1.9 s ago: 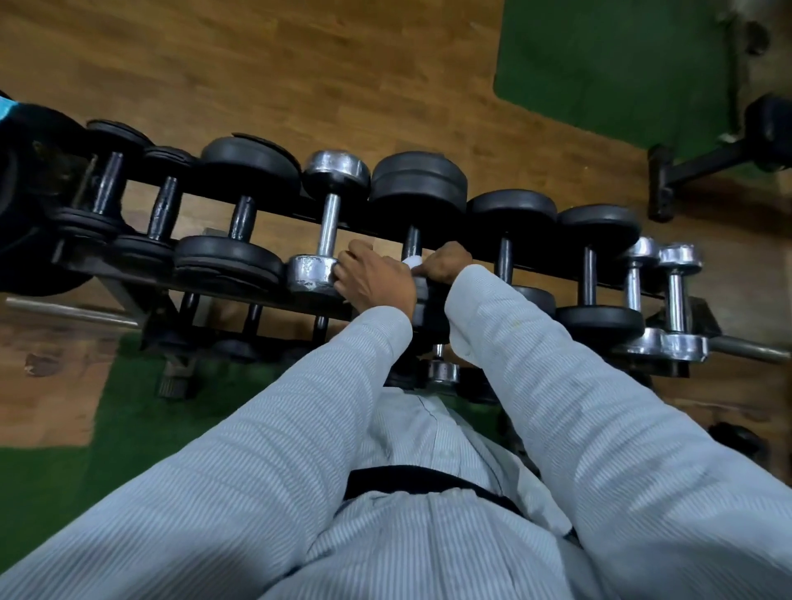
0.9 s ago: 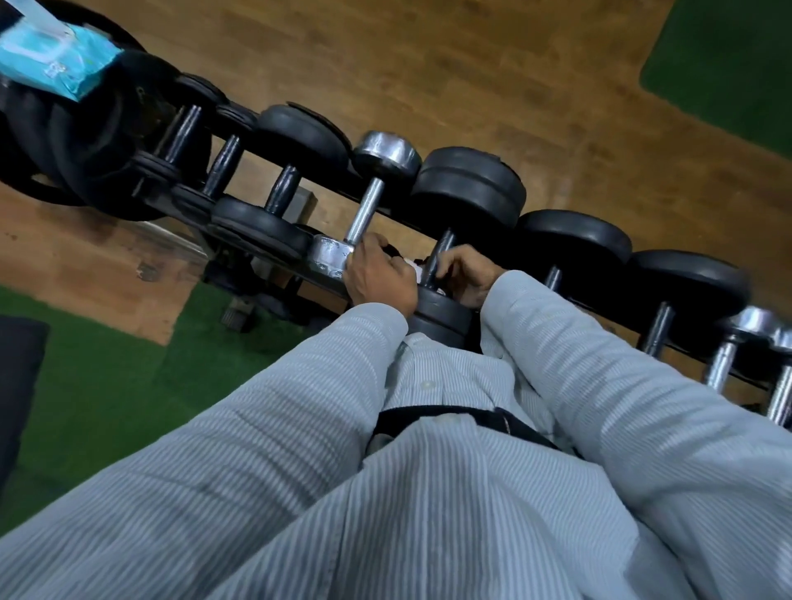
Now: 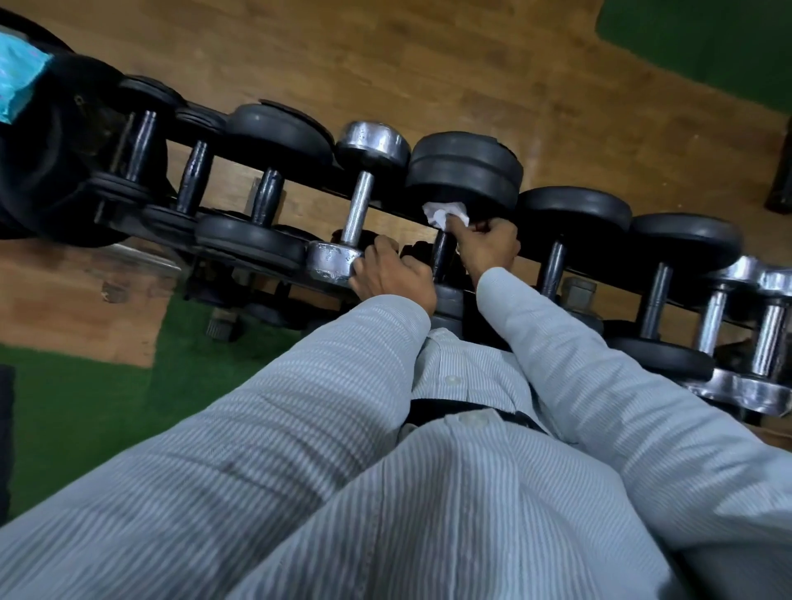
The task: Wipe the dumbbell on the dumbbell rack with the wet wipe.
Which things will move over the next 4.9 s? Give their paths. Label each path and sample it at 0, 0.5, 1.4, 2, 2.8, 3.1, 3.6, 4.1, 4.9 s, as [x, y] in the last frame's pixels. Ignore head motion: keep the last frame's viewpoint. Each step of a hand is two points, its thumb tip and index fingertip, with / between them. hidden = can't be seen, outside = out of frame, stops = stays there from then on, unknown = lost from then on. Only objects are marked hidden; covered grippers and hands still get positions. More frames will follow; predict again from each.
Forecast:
white wet wipe: [444, 214] [471, 223] [462, 219] [433, 239] [435, 222] [432, 220] [454, 238] [478, 257] hidden
left hand: [402, 265]/[398, 252] [403, 266]/[401, 255] [404, 266]/[402, 255] [403, 265]/[402, 256] [404, 263]/[402, 257] [404, 264]/[403, 257] [403, 262]/[400, 256] [406, 261]/[400, 243] [518, 274]/[500, 258]
right hand: [449, 218]/[463, 233] [454, 236]/[451, 243] [450, 218]/[464, 227] [436, 253]/[448, 253] [457, 236]/[441, 232] [451, 227]/[431, 223] [429, 273]/[446, 276] [479, 258]/[484, 258] [561, 300]/[559, 306]

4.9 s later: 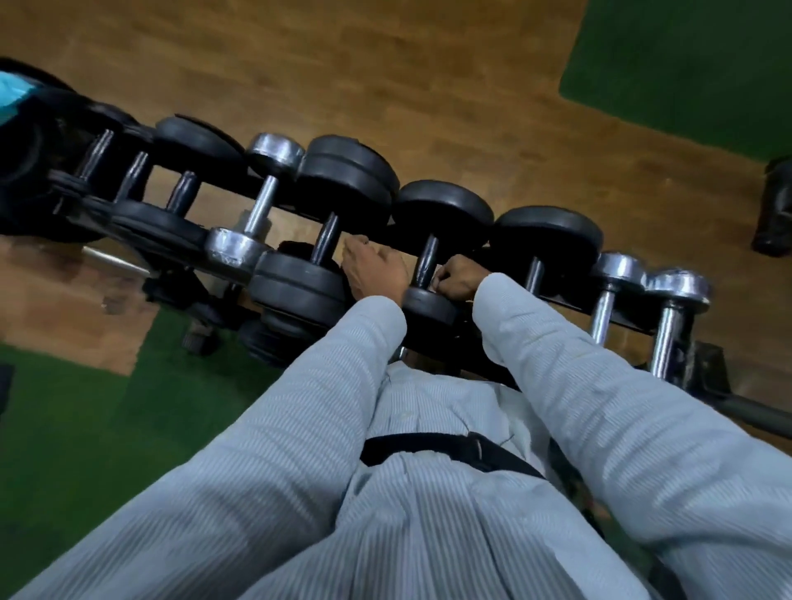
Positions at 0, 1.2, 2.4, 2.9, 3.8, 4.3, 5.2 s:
white wet wipe: hidden [434, 241] [426, 265] [443, 246] [408, 226] [412, 261] [463, 249]
left hand: [380, 256]/[367, 243] [372, 244]/[372, 243] [374, 242]/[375, 247] [375, 240]/[377, 247] [377, 239]/[378, 247] [379, 238]/[379, 247] [408, 236]/[405, 244]
right hand: [438, 290]/[438, 296] [432, 235]/[444, 245] [418, 267]/[429, 265] [433, 246]/[436, 247] [405, 216]/[411, 226] [411, 251]/[427, 261] [480, 246]/[480, 253]

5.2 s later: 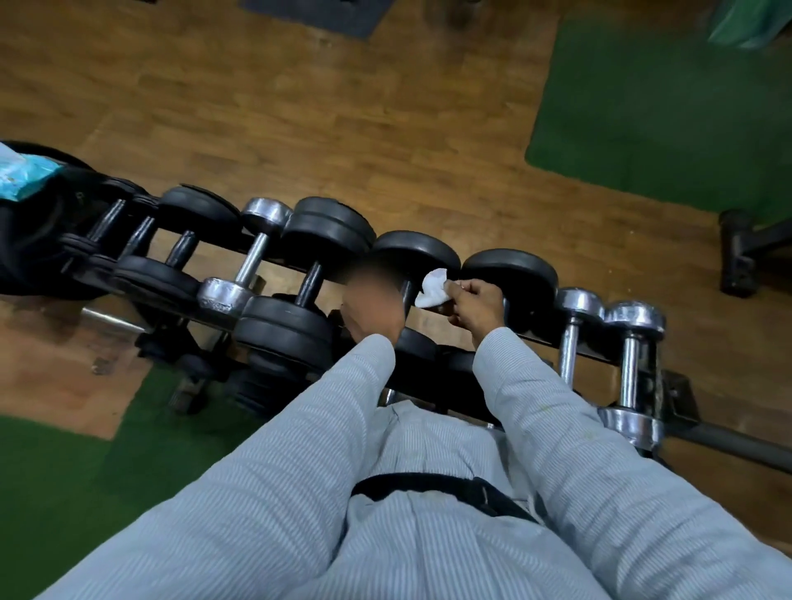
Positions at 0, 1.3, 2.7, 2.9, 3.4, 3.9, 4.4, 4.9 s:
white wet wipe: [432, 288] [524, 326] [485, 327] [483, 332] [497, 324] [503, 350] [501, 324] [504, 352]
left hand: [380, 277]/[378, 284] [475, 336]/[469, 321] [459, 321]/[459, 315] [461, 316]/[454, 309] [462, 315]/[456, 313] [465, 317]/[461, 316] stops
right hand: [447, 285]/[447, 291] [525, 324]/[533, 321] [486, 346]/[488, 347] [468, 347]/[467, 352] [489, 326]/[512, 328] [500, 349]/[515, 356] [501, 320]/[514, 329] [497, 361]/[509, 350]

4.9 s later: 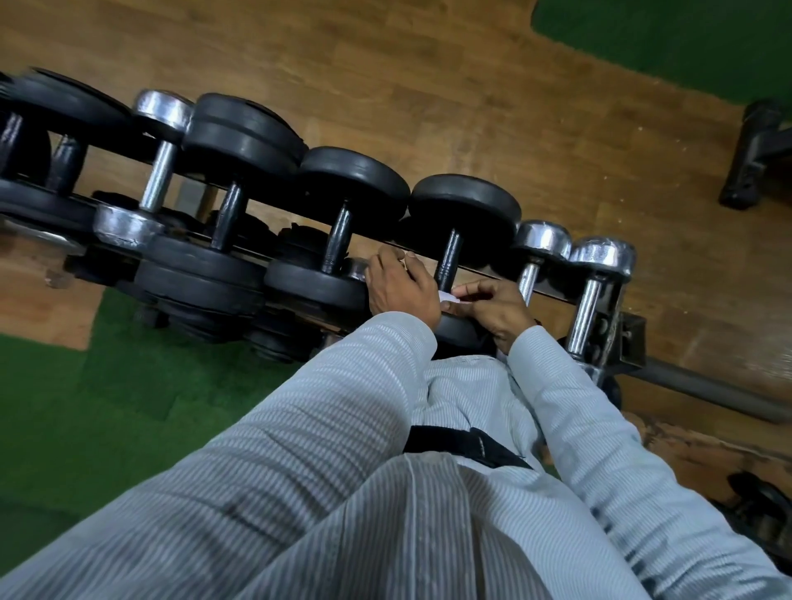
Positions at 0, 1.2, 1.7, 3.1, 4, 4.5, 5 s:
white wet wipe: [449, 298] [434, 220] [445, 237] [431, 267] [558, 296] [526, 328] [522, 315]
left hand: [408, 255]/[405, 261] [412, 254]/[409, 260] [407, 256]/[404, 262] [405, 253]/[407, 260] [483, 270]/[479, 260] [452, 280]/[439, 262] [455, 277]/[443, 261]
right hand: [440, 308]/[456, 296] [420, 227]/[427, 232] [446, 233]/[455, 236] [423, 263]/[414, 269] [534, 307]/[550, 300] [534, 331]/[534, 327] [486, 322]/[499, 320]

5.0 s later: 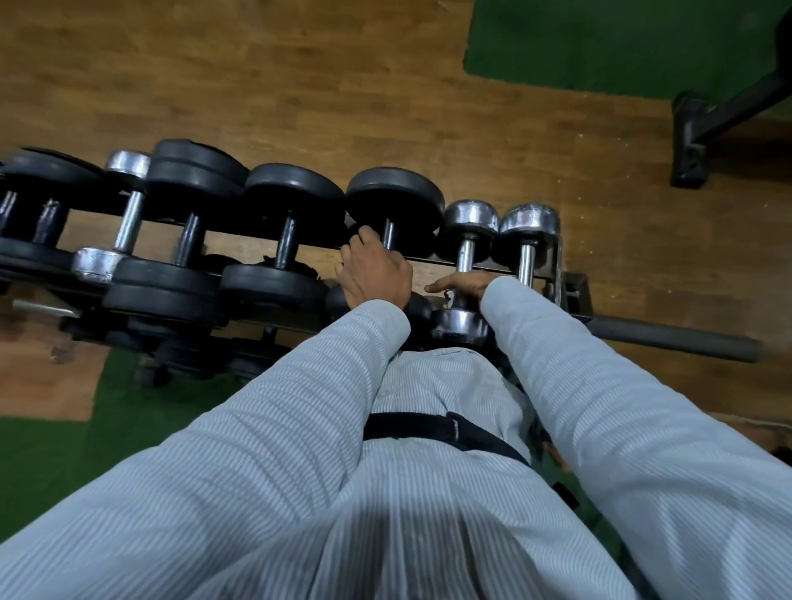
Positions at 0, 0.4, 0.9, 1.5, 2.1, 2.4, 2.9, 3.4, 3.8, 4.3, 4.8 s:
white wet wipe: [467, 287] [462, 279] [465, 235] [454, 248] [449, 271] [443, 267] [465, 251] [454, 284] [465, 243] [455, 283] [457, 290]
left hand: [387, 253]/[375, 242] [387, 254]/[376, 244] [389, 250]/[379, 246] [394, 243]/[380, 246] [395, 241]/[380, 244] stops
right hand: [429, 295]/[446, 295] [440, 290]/[479, 277] [468, 237]/[474, 244] [444, 244]/[447, 242] [444, 259]/[455, 265] [449, 252]/[458, 263] [468, 245]/[471, 247] [458, 293]/[458, 288] [470, 241]/[471, 252] [428, 281]/[446, 280] [444, 297]/[472, 296]

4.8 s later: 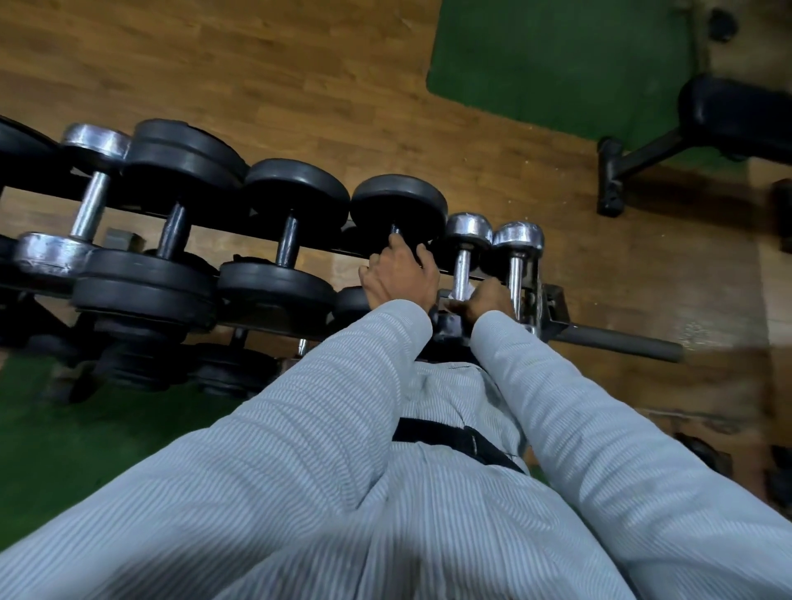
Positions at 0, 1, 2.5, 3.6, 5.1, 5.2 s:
white wet wipe: [458, 297] [513, 310] [514, 299] [529, 257] [513, 280] [509, 297]
left hand: [419, 246]/[401, 253] [431, 259]/[424, 253] [469, 300]/[465, 302] [474, 305]/[469, 307] stops
right hand: [446, 303]/[472, 303] [539, 310]/[527, 304] [502, 301]/[526, 296] [524, 265]/[520, 263] [529, 285]/[526, 283] [524, 296]/[524, 294]

